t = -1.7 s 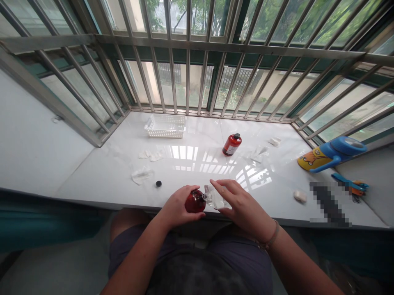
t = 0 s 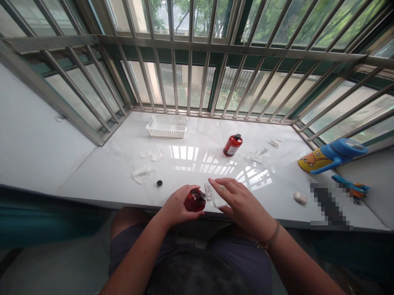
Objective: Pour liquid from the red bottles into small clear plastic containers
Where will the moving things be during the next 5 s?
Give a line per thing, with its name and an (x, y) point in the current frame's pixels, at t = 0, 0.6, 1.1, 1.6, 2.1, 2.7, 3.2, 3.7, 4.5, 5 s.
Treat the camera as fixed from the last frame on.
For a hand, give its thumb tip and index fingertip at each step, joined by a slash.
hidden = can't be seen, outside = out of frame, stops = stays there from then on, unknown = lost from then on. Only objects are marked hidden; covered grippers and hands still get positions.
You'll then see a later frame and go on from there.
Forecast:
right hand: (224, 203)/(207, 180) (223, 203)/(206, 180) (222, 203)/(205, 180) (222, 202)/(205, 179) (223, 201)/(204, 180) (223, 198)/(205, 181) (224, 196)/(205, 180) (223, 194)/(204, 179) (222, 193)/(205, 179) (223, 190)/(205, 179)

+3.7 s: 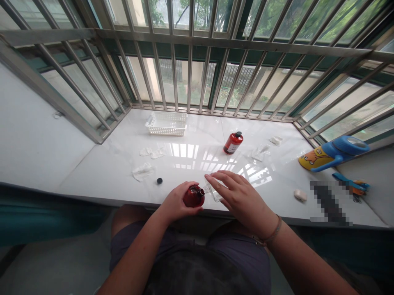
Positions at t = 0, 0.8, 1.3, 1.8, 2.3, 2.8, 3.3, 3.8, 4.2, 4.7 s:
right hand: (223, 192)/(204, 177) (222, 190)/(205, 177) (223, 188)/(206, 177) (224, 187)/(205, 177) (223, 187)/(204, 179) (221, 189)/(202, 180) (219, 189)/(200, 181) (218, 191)/(202, 177) (214, 196)/(214, 176) (216, 199)/(219, 177)

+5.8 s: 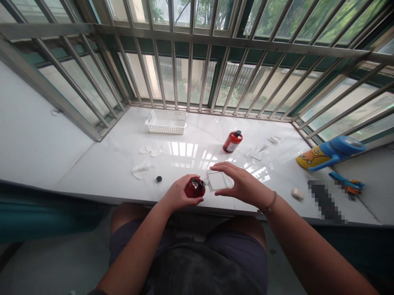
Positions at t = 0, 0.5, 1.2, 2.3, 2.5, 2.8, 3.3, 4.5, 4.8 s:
right hand: (216, 193)/(210, 171) (216, 192)/(207, 170) (216, 190)/(202, 169) (217, 188)/(201, 170) (217, 187)/(201, 170) (219, 186)/(201, 170) (219, 184)/(202, 169) (217, 182)/(197, 172) (216, 180)/(197, 172)

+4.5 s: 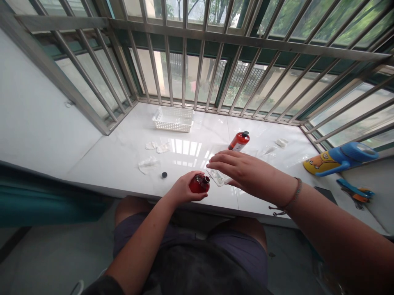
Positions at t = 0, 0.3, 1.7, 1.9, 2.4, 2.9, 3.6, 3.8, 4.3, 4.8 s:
red bottle with white label: (199, 184) (199, 184) (183, 160) (181, 157) (182, 160) stops
clear square container: (220, 175) (220, 175) (247, 181) stops
small white tissue piece: (163, 148) (163, 148) (163, 148) (163, 148) (163, 148) (163, 148) (153, 141) (162, 161) (192, 191) (200, 191)
left hand: (206, 196)/(203, 174) (206, 196)/(204, 175) (193, 167)/(184, 151) (190, 164)/(181, 149) (162, 144)/(161, 143) (164, 148)/(163, 151) (152, 143)/(151, 144) (162, 167)/(160, 168) (184, 192)/(190, 187) (198, 206)/(203, 192)
right hand: (225, 180)/(206, 169) (225, 178)/(206, 169) (244, 183)/(253, 173) (244, 185)/(254, 175) stops

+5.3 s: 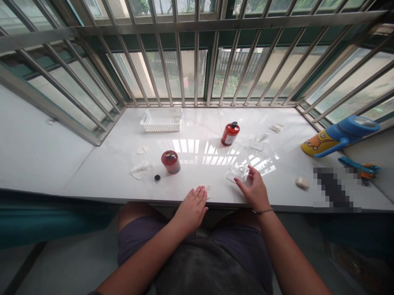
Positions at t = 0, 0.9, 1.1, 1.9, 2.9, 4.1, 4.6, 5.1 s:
red bottle with white label: (171, 161) (171, 161) (171, 161) (171, 168) (179, 174) (186, 175) stops
black bottle cap: (157, 178) (157, 178) (157, 178) (157, 178) (157, 178) (161, 168) (179, 169) (183, 168)
small white tissue piece: (206, 192) (162, 169) (143, 152) (148, 152) stops
left hand: (207, 208)/(209, 193) (157, 171)/(157, 168) (139, 153)/(139, 150) (161, 168)/(171, 152) (191, 184)/(181, 165) (165, 171)/(163, 164) (180, 174)/(187, 168) (185, 173)/(190, 166)

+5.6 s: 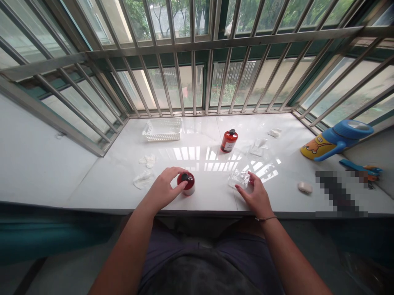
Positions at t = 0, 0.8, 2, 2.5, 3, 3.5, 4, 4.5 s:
left hand: (186, 183)/(189, 173) (192, 183)/(185, 172) (188, 179)/(186, 174) (190, 180)/(183, 174) (190, 182)/(183, 169) (193, 182)/(183, 174) stops

